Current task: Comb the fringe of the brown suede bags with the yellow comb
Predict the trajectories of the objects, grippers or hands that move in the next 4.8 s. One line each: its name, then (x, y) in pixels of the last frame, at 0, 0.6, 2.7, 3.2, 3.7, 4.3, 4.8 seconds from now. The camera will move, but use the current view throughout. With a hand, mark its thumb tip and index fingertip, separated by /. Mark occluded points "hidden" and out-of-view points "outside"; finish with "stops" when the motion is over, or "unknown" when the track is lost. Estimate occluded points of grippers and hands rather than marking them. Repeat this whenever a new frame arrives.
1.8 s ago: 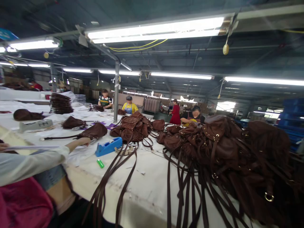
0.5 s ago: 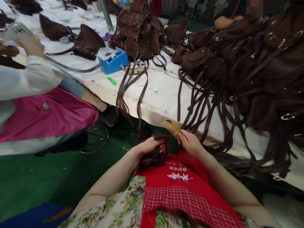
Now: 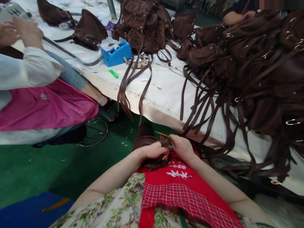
yellow wide-tooth comb: (164, 136) (174, 124) hidden hidden (159, 123) (155, 137) (168, 127)
brown suede fringed bag: (151, 152) (155, 148) hidden hidden (159, 140) (147, 147) (142, 146)
left hand: (173, 148)/(165, 158) (171, 136)/(164, 150) unknown
right hand: (171, 140)/(170, 139) (176, 128)/(175, 134) unknown

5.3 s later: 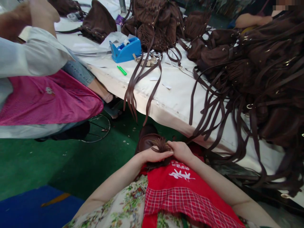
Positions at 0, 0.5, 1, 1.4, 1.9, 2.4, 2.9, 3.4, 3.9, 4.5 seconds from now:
yellow wide-tooth comb: (167, 146) (175, 133) (166, 139) (168, 148) (174, 141) (170, 129) (165, 145) (176, 137) (170, 146) (182, 138)
brown suede fringed bag: (153, 151) (156, 151) (154, 147) (156, 149) (158, 150) (159, 149) (157, 152) (156, 152) (158, 151) (158, 148)
left hand: (173, 152)/(168, 161) (165, 141)/(162, 155) (156, 130)/(160, 133) (161, 132)/(164, 140) (166, 137)/(165, 142) (176, 156)/(175, 158) (169, 150)/(169, 155) (175, 153)/(173, 160) (175, 151)/(171, 159) (165, 140)/(163, 149)
right hand: (168, 146)/(170, 148) (179, 136)/(178, 140) (166, 152)/(166, 144) (175, 157)/(172, 155) (176, 151)/(172, 149) (175, 143)/(170, 139) (171, 147)/(172, 149) (178, 138)/(179, 142) (171, 145)/(172, 147) (186, 140)/(185, 145)

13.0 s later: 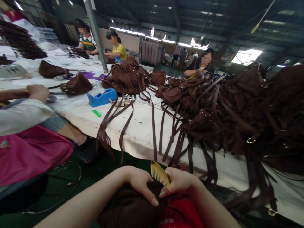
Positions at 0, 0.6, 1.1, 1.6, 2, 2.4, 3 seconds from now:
yellow wide-tooth comb: (161, 175) (164, 161) (147, 179) (148, 171) (148, 175) (152, 174) (141, 189)
brown suede fringed bag: (135, 206) (139, 205) (136, 212) (136, 212) (133, 211) (128, 209) (125, 209)
left hand: (154, 186)/(156, 182) (152, 188)/(154, 190) (154, 195)/(156, 203) (157, 193)/(154, 200) (154, 189)/(151, 195) (141, 167)/(138, 188) (136, 165)/(134, 178)
right hand: (163, 200)/(158, 193) (164, 171)/(162, 166) (155, 185)/(155, 186) (154, 171)/(155, 177) (155, 178)/(157, 183) (155, 178)/(156, 177) (144, 207)/(143, 200)

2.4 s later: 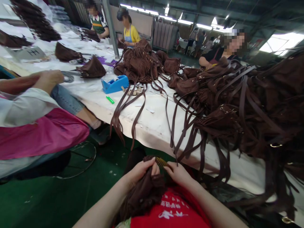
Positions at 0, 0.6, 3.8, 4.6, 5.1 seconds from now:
yellow wide-tooth comb: (162, 163) (153, 176) hidden (164, 146) (170, 140)
brown suede fringed bag: (143, 193) (139, 191) (116, 177) (140, 180) (141, 179)
left hand: (155, 157)/(152, 175) (149, 154)/(147, 165) (111, 141)/(125, 140) (133, 146)/(135, 144) (134, 146)/(136, 144)
right hand: (165, 167)/(166, 167) (156, 193)/(154, 186) unknown

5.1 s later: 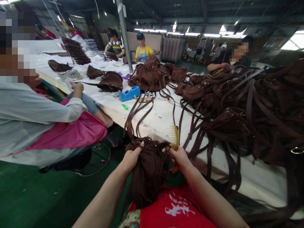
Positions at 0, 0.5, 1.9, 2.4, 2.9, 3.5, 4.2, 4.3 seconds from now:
yellow wide-tooth comb: (174, 140) (156, 159) (184, 132) (165, 142) (164, 160) (160, 168) (171, 152) (165, 159)
brown suede fringed bag: (149, 171) (145, 172) (157, 161) (152, 154) (150, 171) (148, 189) (145, 185) (145, 186)
left hand: (144, 142)/(145, 142) (145, 141)/(146, 144) (140, 142)/(141, 142) (164, 155)/(172, 156) (175, 183)/(180, 185) (167, 177)/(172, 182) (153, 157)/(158, 160) (152, 156)/(159, 159)
right hand: (167, 147)/(168, 149) (166, 164)/(156, 155) (176, 145)/(174, 144) (158, 168)/(155, 159) (174, 170)/(170, 168) (168, 173)/(168, 175) (169, 162)/(167, 158) (166, 173)/(163, 164)

